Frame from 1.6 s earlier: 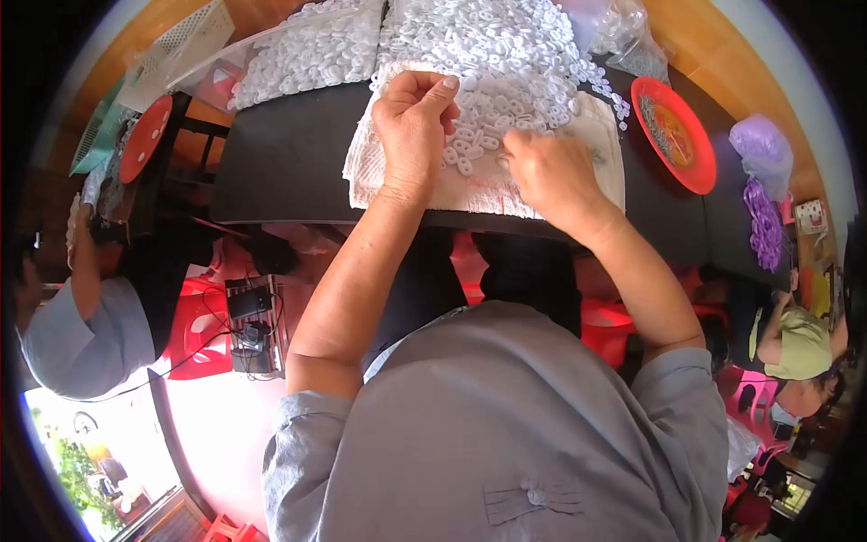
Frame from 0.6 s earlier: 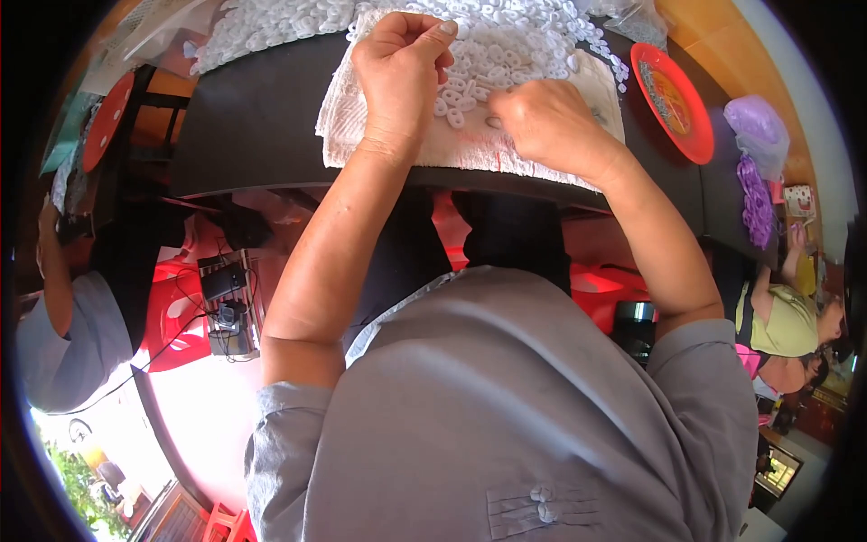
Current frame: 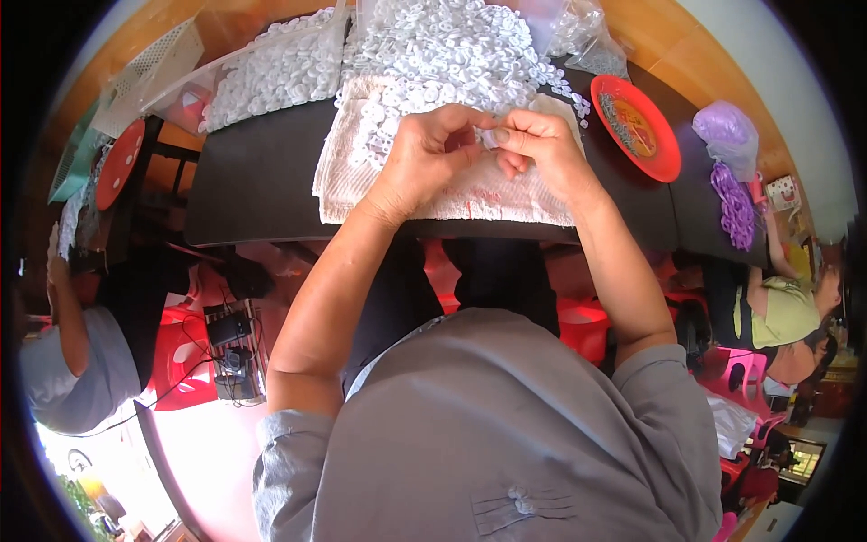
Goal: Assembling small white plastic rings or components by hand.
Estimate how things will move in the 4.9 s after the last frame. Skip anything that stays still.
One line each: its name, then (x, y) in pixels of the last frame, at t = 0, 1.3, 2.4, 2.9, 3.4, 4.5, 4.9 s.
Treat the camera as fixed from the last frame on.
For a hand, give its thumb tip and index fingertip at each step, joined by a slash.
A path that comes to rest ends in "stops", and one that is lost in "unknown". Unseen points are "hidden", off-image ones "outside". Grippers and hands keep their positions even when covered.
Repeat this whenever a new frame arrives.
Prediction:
small white plastic ring: (488, 138) (405, 82) hidden hidden hidden hidden hidden
left hand: (477, 155)/(488, 129) (404, 75)/(400, 70) (392, 115)/(402, 129) (401, 184)/(396, 171) (394, 191)/(385, 179) (423, 114)/(423, 112) (415, 114)/(415, 112)
right hand: (495, 131)/(499, 149) (510, 158)/(513, 152) (419, 122)/(420, 115) (434, 118)/(436, 114) (431, 126)/(431, 121) (435, 108)/(433, 111) (433, 110)/(429, 112)

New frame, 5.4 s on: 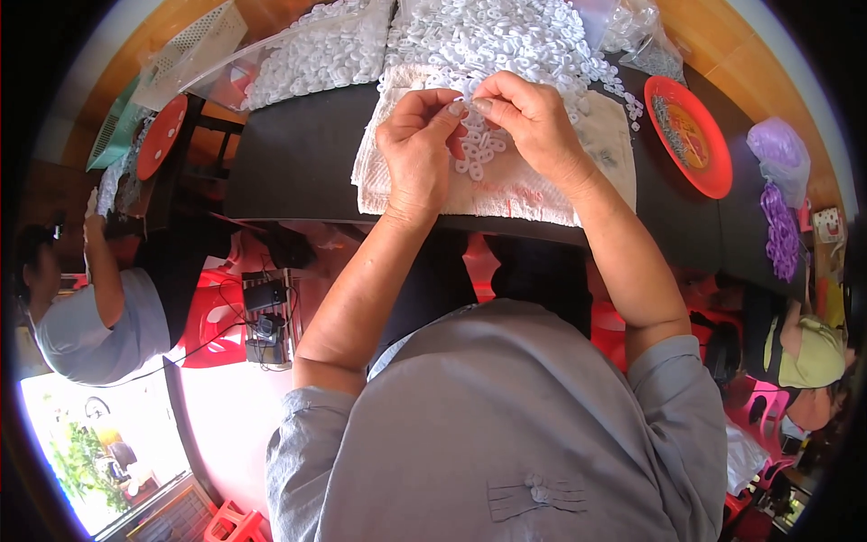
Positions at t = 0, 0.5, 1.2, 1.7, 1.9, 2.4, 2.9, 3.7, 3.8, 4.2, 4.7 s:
right hand: (481, 102)/(480, 101) (481, 105)/(481, 103) (478, 105)/(475, 107) (488, 104)/(482, 104) (490, 107)/(483, 103) (487, 111)/(480, 106) (500, 124)/(497, 121) (523, 139)/(514, 132) (522, 141)/(514, 134) (509, 136)/(512, 131) (497, 101)/(489, 101)

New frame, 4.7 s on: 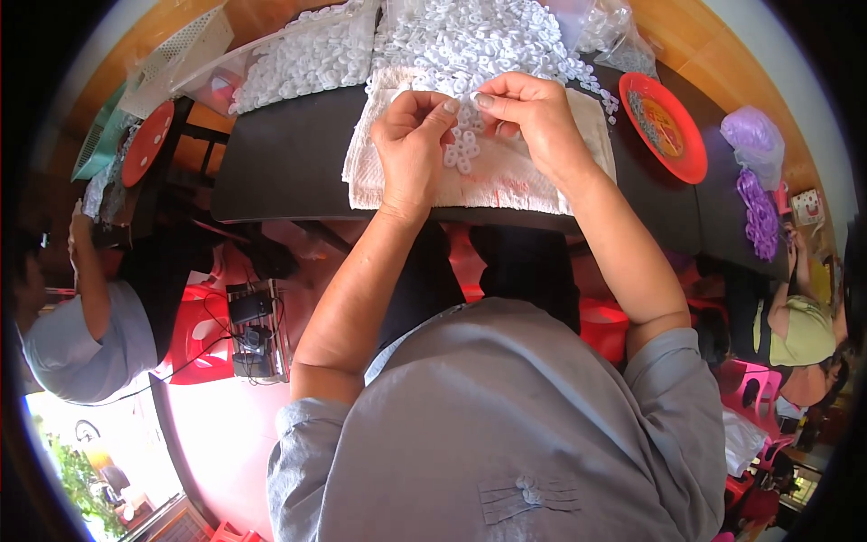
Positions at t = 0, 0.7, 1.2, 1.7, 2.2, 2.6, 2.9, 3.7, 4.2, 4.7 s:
small white plastic ring: (474, 98) (470, 99) (463, 107) (474, 105) (471, 112) (485, 124) hidden hidden (494, 137) (483, 120)
left hand: (452, 102)/(449, 107) (449, 103)/(448, 108) (453, 105)/(451, 110) (458, 109)/(458, 114) (464, 111)/(461, 117) (452, 102)/(452, 108) (456, 106)/(454, 113) (461, 111)/(458, 114) (497, 152)/(495, 128) (488, 133)/(471, 119)
right hand: (482, 98)/(474, 99) (478, 98)/(470, 102) (472, 104)/(467, 109) (482, 99)/(475, 110) (477, 105)/(472, 113) (492, 119)/(494, 127) (504, 148)/(507, 146) (496, 157)/(497, 149) (500, 125)/(499, 145) (504, 116)/(501, 132)

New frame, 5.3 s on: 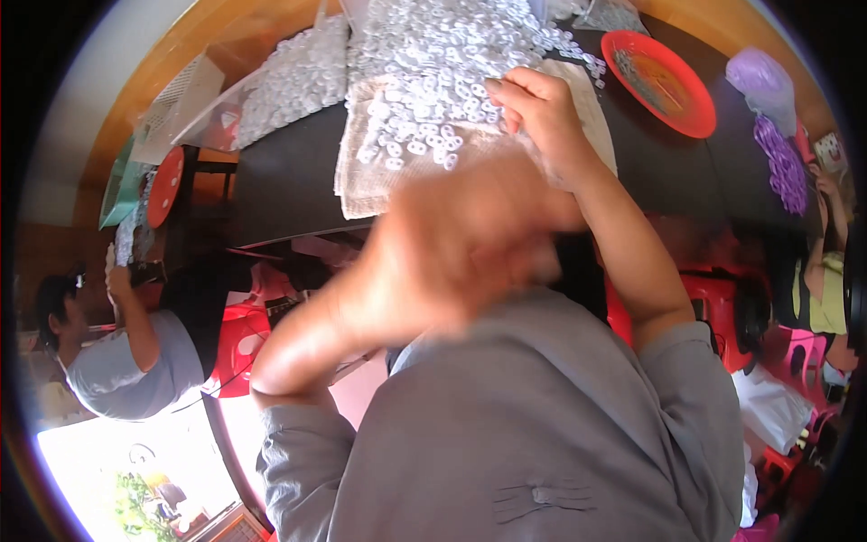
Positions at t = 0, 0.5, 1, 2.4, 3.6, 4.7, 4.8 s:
thin metal pin: hidden hidden hidden (472, 108) (517, 109) (523, 101) (523, 101)
left hand: (514, 238)/(541, 213) outside/(645, 541) (469, 281)/(463, 270) (462, 110)/(464, 118) (503, 539)/(498, 513) (466, 411)/(448, 394) (465, 408)/(448, 391)
right hand: (488, 87)/(497, 106) (476, 98)/(485, 104) (494, 87)/(500, 96) (481, 111)/(470, 100) (494, 87)/(496, 88) (504, 88)/(499, 86) (503, 88)/(499, 86)

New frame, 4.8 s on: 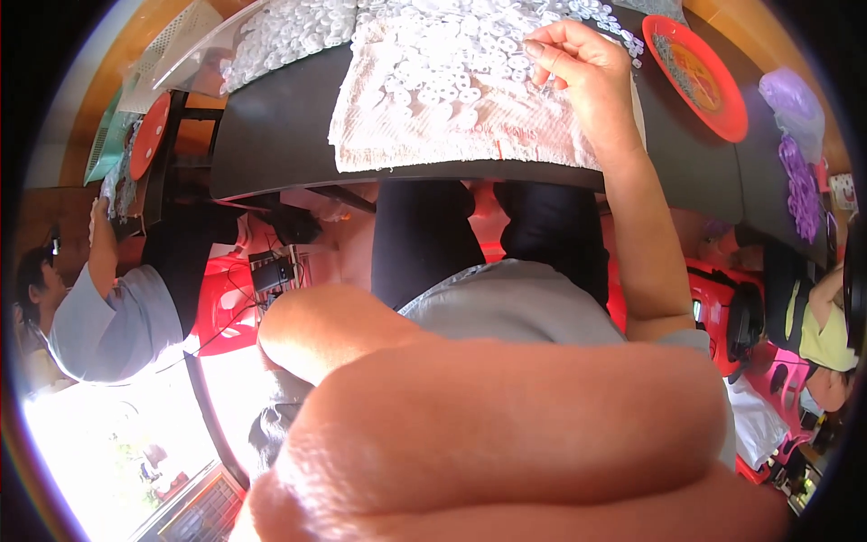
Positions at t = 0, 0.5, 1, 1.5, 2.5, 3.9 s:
thin metal pin: (551, 64) (547, 63) (533, 57) (520, 51) (479, 41) (470, 63)
left hand: (483, 451)/(462, 427) (521, 415)/(494, 396) (497, 108)/(501, 89) (438, 118)/(431, 105) (433, 118)/(428, 105) (436, 125)/(433, 113)
right hand: (531, 47)/(526, 44) (525, 51)/(522, 48) (525, 52)/(525, 52) (520, 55)/(518, 54) (493, 37)/(489, 31) (484, 60)/(480, 56)

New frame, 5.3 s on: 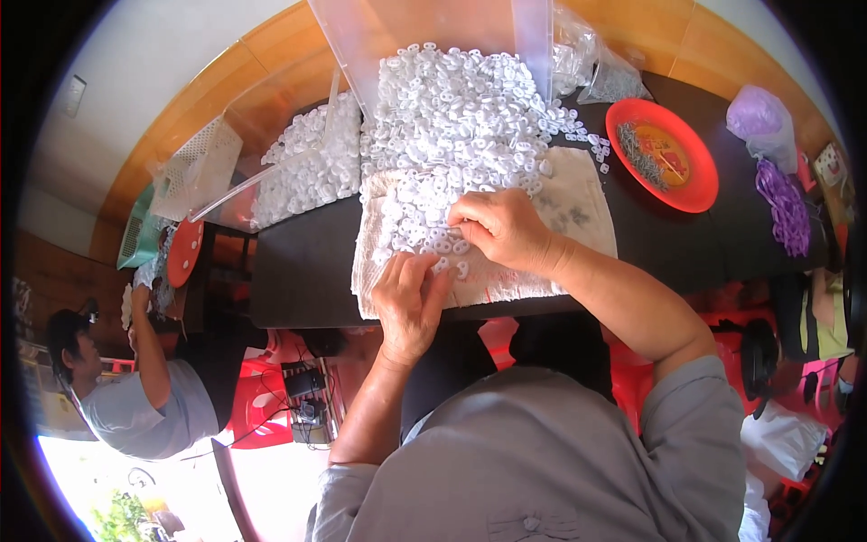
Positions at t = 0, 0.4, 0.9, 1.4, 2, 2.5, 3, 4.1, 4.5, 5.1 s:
left hand: (447, 273)/(435, 267) (445, 273)/(431, 282) (446, 273)/(433, 283) (445, 270)/(433, 278) (447, 270)/(433, 278) (446, 267)/(434, 275) (448, 268)/(436, 276) (471, 293)/(464, 285) outside outside

